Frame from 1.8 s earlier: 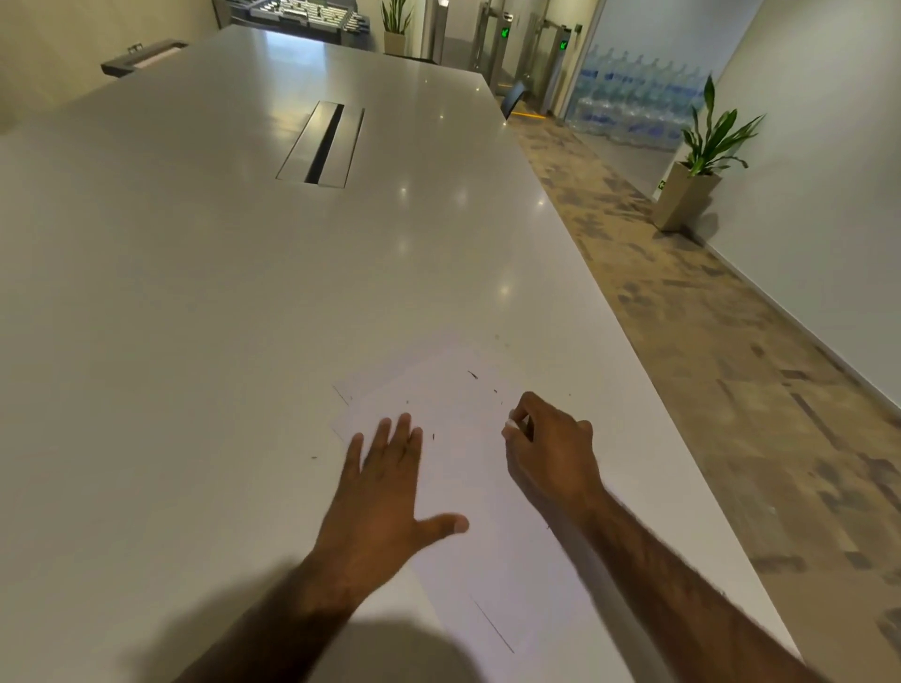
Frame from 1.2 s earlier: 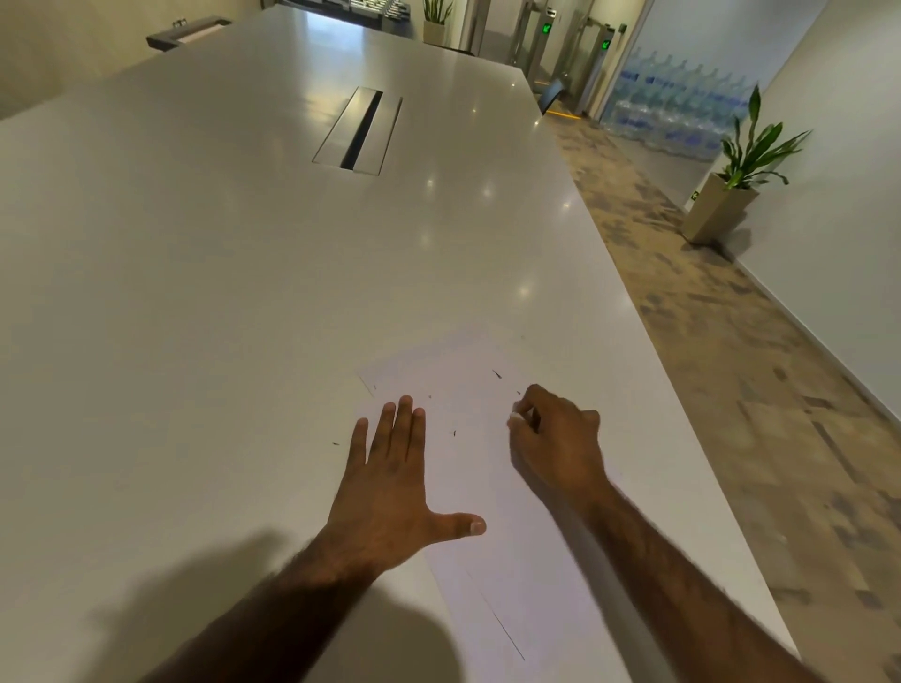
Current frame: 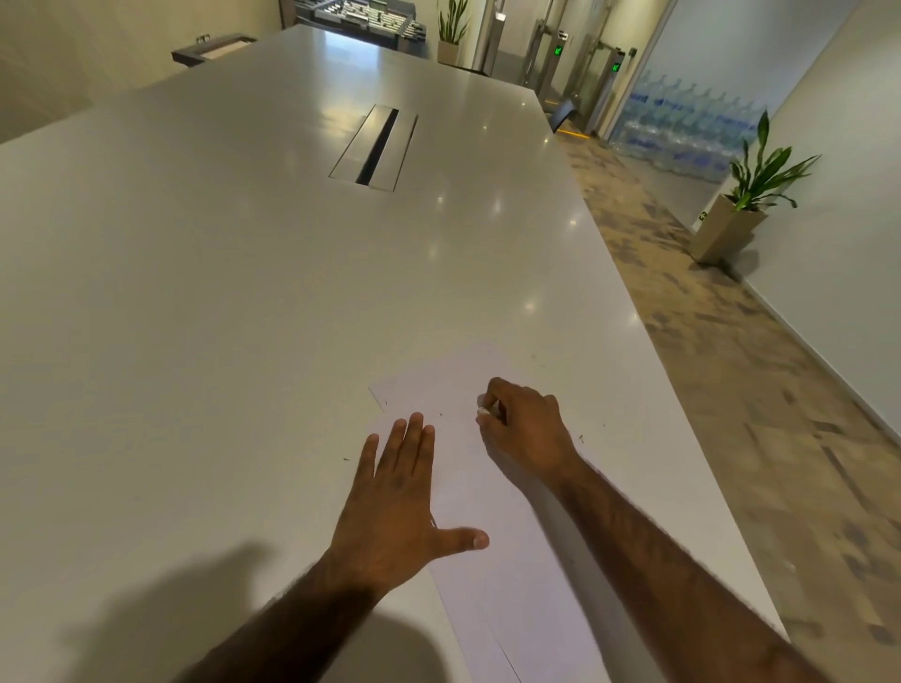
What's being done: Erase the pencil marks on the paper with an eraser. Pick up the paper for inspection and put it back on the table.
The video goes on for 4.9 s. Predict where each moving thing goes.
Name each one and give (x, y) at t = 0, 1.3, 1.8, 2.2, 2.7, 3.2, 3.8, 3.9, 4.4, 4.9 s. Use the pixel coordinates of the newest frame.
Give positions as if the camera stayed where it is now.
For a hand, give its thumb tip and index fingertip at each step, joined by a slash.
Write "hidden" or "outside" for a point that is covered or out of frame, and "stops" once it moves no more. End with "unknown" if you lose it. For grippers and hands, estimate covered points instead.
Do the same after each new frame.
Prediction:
stack of white paper sheets: (486, 514) (486, 514) (486, 514) (486, 514) (486, 514) (486, 514) (503, 489) (505, 483) (505, 409) (519, 324)
small white eraser: (483, 407) (489, 406) (502, 436) (549, 353) (503, 333) (518, 338) (538, 344) hidden hidden hidden
dark eraser shavings: (516, 394) (516, 394) (516, 394) (516, 394) (516, 394) (516, 394) (516, 394) (530, 388) (563, 343) (562, 446)
left hand: (487, 526)/(424, 417) (475, 513)/(405, 410) (475, 513)/(406, 410) (475, 515)/(407, 410) (477, 513)/(409, 410) (475, 513)/(407, 410) (477, 494)/(411, 393) (474, 471)/(410, 382) (451, 357)/(461, 358) (453, 276)/(458, 275)
right hand: (484, 408)/(490, 416) (487, 406)/(491, 414) (511, 426)/(515, 437) (543, 350)/(548, 350) (500, 335)/(489, 317) (521, 338)/(504, 336) (546, 399)/(555, 397) (549, 392)/(554, 389) (585, 341)/(588, 339) (621, 294)/(609, 278)

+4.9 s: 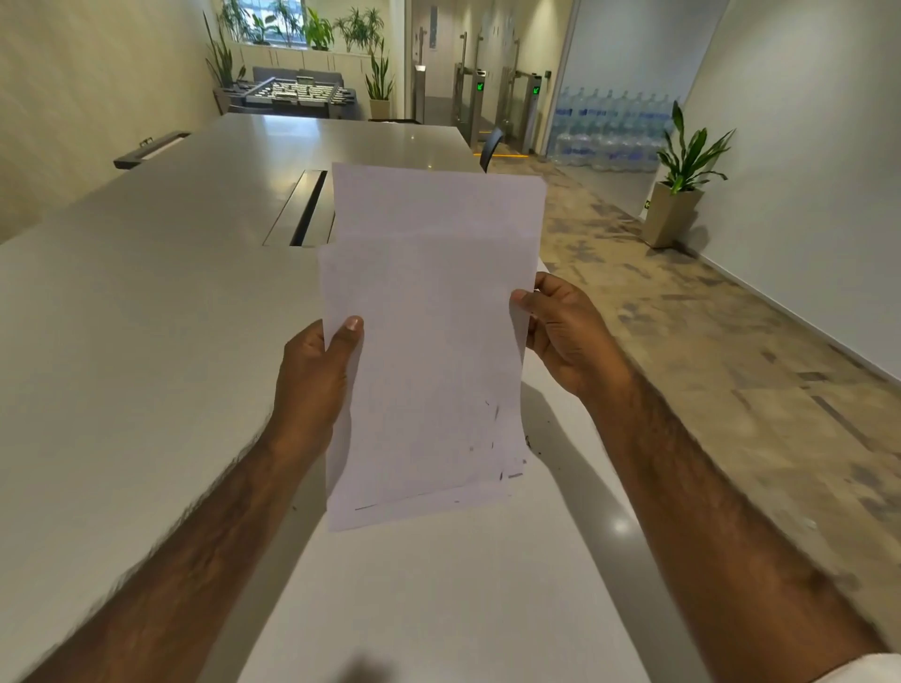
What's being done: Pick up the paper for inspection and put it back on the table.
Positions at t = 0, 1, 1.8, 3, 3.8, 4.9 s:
stack of white paper sheets: (431, 345) (405, 338) (483, 297) (520, 287) (532, 263) (586, 264)
dark eraser shavings: (504, 451) (497, 500) stops
left hand: (350, 315)/(359, 313) (343, 311)/(344, 306) (258, 510)/(192, 487) (454, 507)/(419, 443) (328, 398)/(268, 383) (590, 504)/(515, 445)
right hand: (515, 298)/(502, 286) (474, 307)/(474, 278) (536, 337)/(525, 327) (578, 318)/(568, 310) (589, 299)/(581, 280) (644, 302)/(645, 282)

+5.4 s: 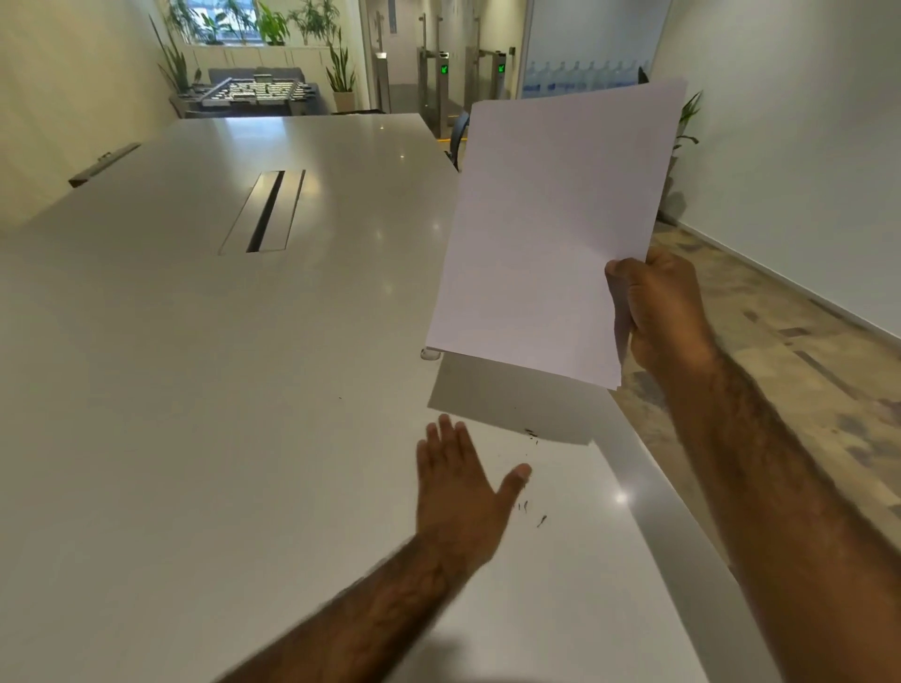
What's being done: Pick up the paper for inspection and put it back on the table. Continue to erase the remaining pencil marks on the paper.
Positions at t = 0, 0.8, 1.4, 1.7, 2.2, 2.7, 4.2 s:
stack of white paper sheets: (546, 237) (331, 483) (331, 496) stops
small white eraser: (431, 353) (431, 353) (431, 353) (426, 358) (385, 493) (368, 510) hidden
left hand: (518, 465)/(450, 421) (268, 507)/(275, 499) (306, 509)/(326, 473) (341, 509)/(353, 473) (386, 545)/(357, 450) (388, 547)/(342, 449) (389, 549)/(344, 450)
right hand: (607, 273)/(609, 249) (398, 444)/(402, 438) (427, 364)/(419, 351) (436, 354)/(434, 356) (389, 491)/(376, 496) (382, 491)/(382, 508) (401, 494)/(401, 500)

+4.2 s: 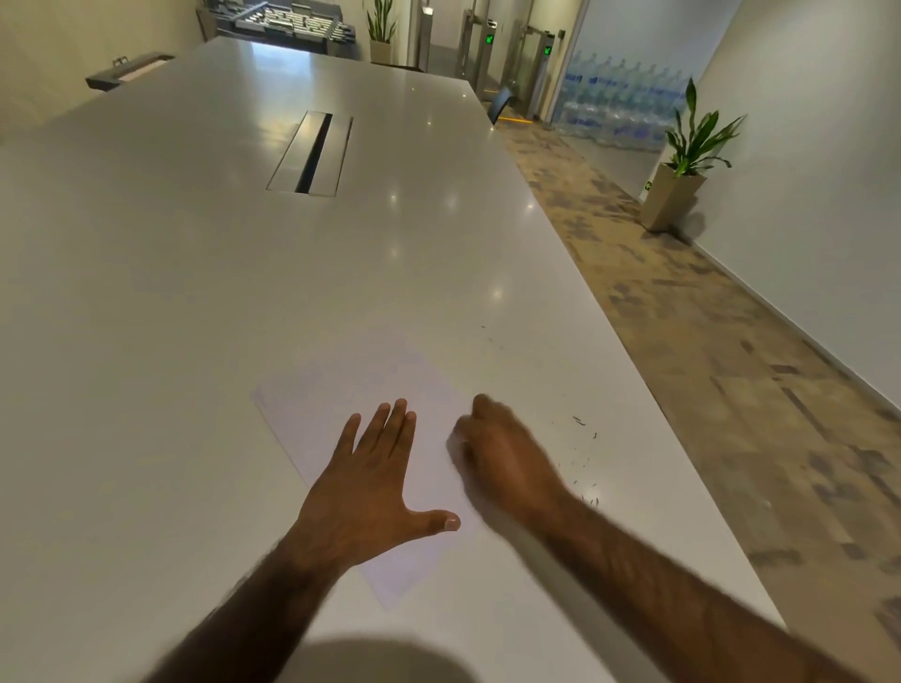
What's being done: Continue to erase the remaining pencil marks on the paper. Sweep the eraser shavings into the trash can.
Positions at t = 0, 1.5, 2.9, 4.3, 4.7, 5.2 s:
small white eraser: hidden (502, 433) (517, 367) (442, 343) (456, 355) (456, 355)
left hand: (451, 509)/(408, 408) (457, 526)/(408, 408) (455, 523)/(405, 408) (457, 521)/(408, 408) (455, 516)/(416, 411) (446, 490)/(415, 409)
right hand: (463, 459)/(468, 464) (513, 431)/(510, 439) (516, 363)/(509, 360) (440, 355)/(446, 344) (436, 473)/(422, 431) (466, 473)/(482, 421)

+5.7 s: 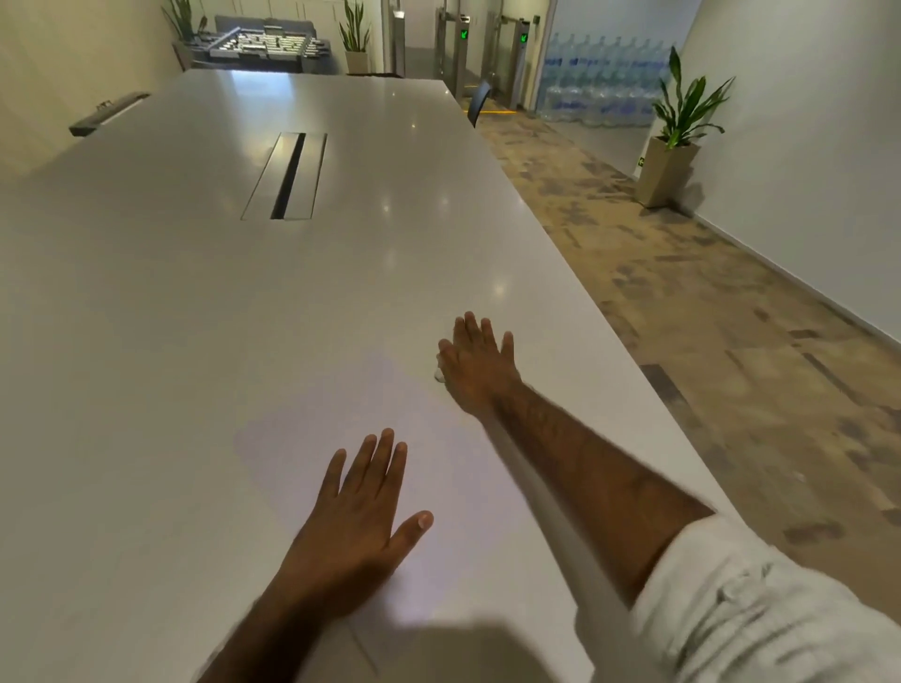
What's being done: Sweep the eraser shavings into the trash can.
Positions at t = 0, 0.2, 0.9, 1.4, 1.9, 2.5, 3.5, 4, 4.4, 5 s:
stack of white paper sheets: (380, 479) (380, 479) (380, 479) (380, 479) (384, 472) (336, 467) (322, 482) stops
dark eraser shavings: (594, 491) (594, 491) (594, 491) (594, 491) (594, 491) (594, 491) (586, 444) (583, 483) (581, 455) (630, 502)
left hand: (425, 514)/(402, 441) (425, 514)/(400, 439) (554, 375)/(505, 336) (586, 535)/(520, 451) (429, 611)/(384, 529) (320, 613)/(291, 534) (554, 481)/(503, 421) (606, 494)/(571, 422) (616, 467)/(571, 402) (657, 506)/(602, 437)
right hand: (449, 362)/(454, 339) (458, 359)/(477, 338) (629, 463)/(631, 430) (665, 450)/(646, 425) (658, 456)/(642, 433) (499, 623)/(493, 527) (591, 479)/(611, 424) (659, 473)/(657, 426) (665, 470)/(660, 427) (658, 471)/(652, 429)

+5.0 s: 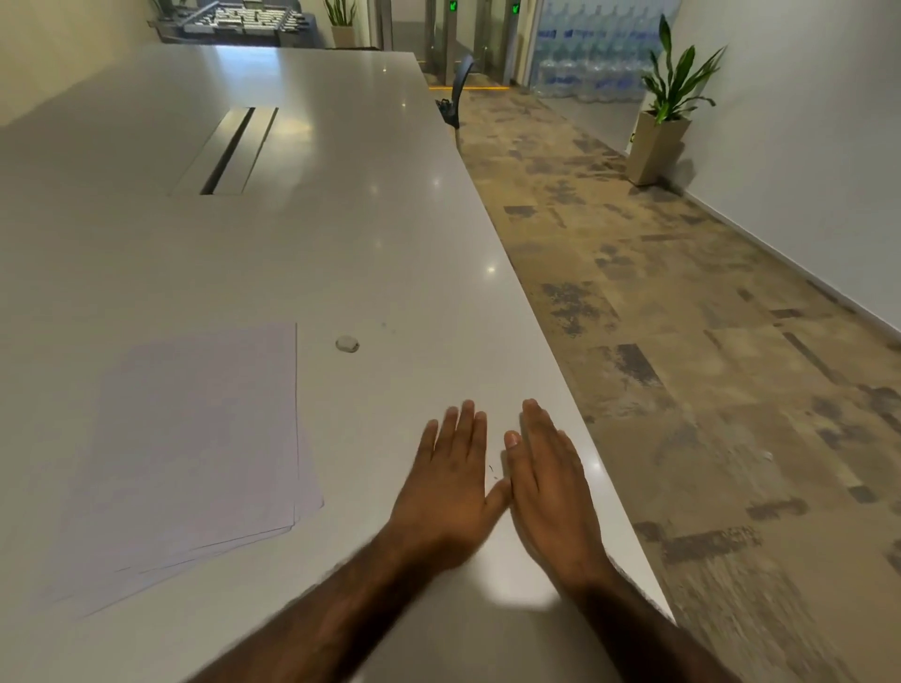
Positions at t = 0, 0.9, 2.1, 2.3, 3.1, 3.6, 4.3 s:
dark eraser shavings: (493, 469) hidden (480, 425) (480, 425) (481, 436) (503, 467) (504, 465)
left hand: (510, 472)/(472, 405) (518, 459)/(473, 400) (467, 445)/(436, 389) (448, 450)/(434, 390) (464, 469)/(449, 408) (504, 484)/(493, 419) (457, 526)/(415, 453)
right hand: (514, 438)/(524, 397) (515, 446)/(524, 400) (529, 466)/(549, 416) (479, 463)/(499, 407) (537, 464)/(544, 408) (541, 473)/(553, 417) (550, 471)/(563, 418)

